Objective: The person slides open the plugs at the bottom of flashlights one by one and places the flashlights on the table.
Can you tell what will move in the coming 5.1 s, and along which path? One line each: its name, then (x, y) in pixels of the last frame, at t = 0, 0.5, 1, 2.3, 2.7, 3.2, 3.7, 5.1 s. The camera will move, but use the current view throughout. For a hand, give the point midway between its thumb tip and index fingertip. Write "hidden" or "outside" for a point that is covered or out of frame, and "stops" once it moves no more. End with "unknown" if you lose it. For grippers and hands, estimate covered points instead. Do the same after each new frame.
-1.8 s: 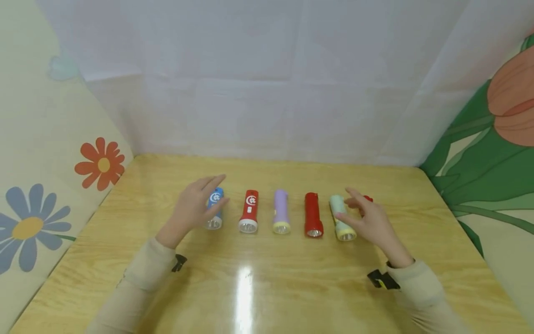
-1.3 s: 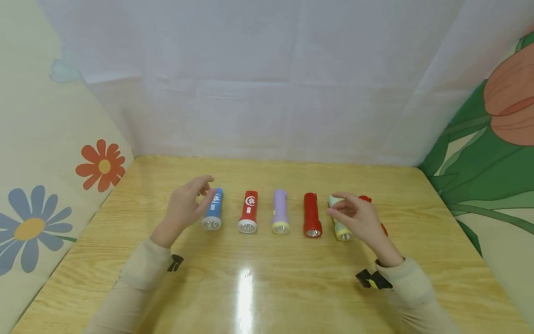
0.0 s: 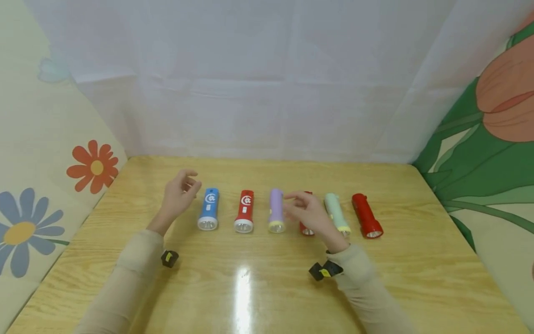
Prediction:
left hand: (198, 179) (202, 184) (202, 187) (206, 190) (208, 192) (208, 192) (207, 193) (203, 184)
right hand: (286, 202) (266, 209) (241, 217) (213, 231) (208, 229) (209, 225) (207, 225) (202, 224)

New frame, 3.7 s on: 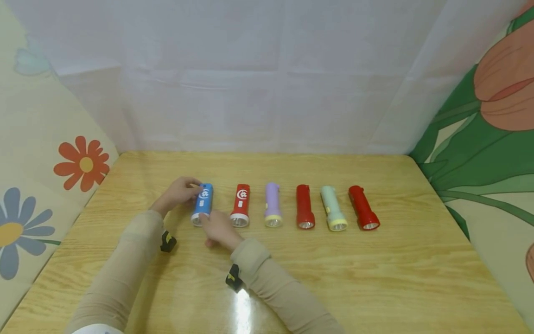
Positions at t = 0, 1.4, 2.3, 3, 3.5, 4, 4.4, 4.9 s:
left hand: (202, 188) (198, 180) (196, 178) (189, 175) (186, 178) (188, 181) (186, 186) (187, 192)
right hand: (202, 222) (197, 221) (199, 212) (196, 213) (197, 214) (197, 217) stops

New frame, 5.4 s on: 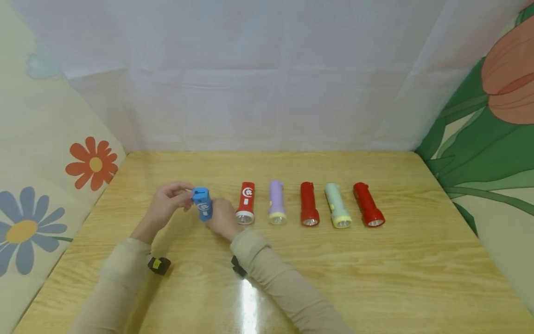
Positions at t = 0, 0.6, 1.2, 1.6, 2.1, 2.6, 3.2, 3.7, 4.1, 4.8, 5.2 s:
right hand: (206, 216) (203, 207) stops

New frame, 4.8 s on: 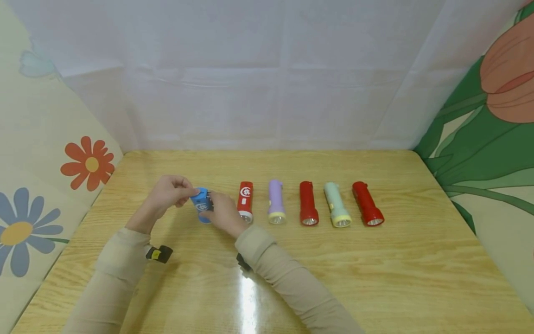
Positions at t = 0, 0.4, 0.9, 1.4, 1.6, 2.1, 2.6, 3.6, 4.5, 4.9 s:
left hand: (195, 194) (195, 194) (196, 194) (196, 195) (196, 195) (196, 194) (196, 194) (197, 192) (200, 187) (200, 184)

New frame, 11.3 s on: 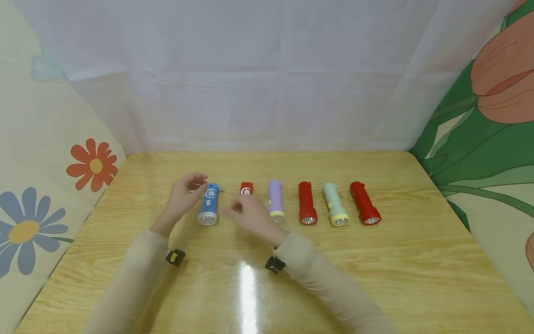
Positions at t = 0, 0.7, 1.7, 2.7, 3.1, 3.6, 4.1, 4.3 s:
left hand: (208, 183) (217, 190) (230, 184) (238, 182) stops
right hand: (227, 214) (253, 213) (252, 216) (245, 213) stops

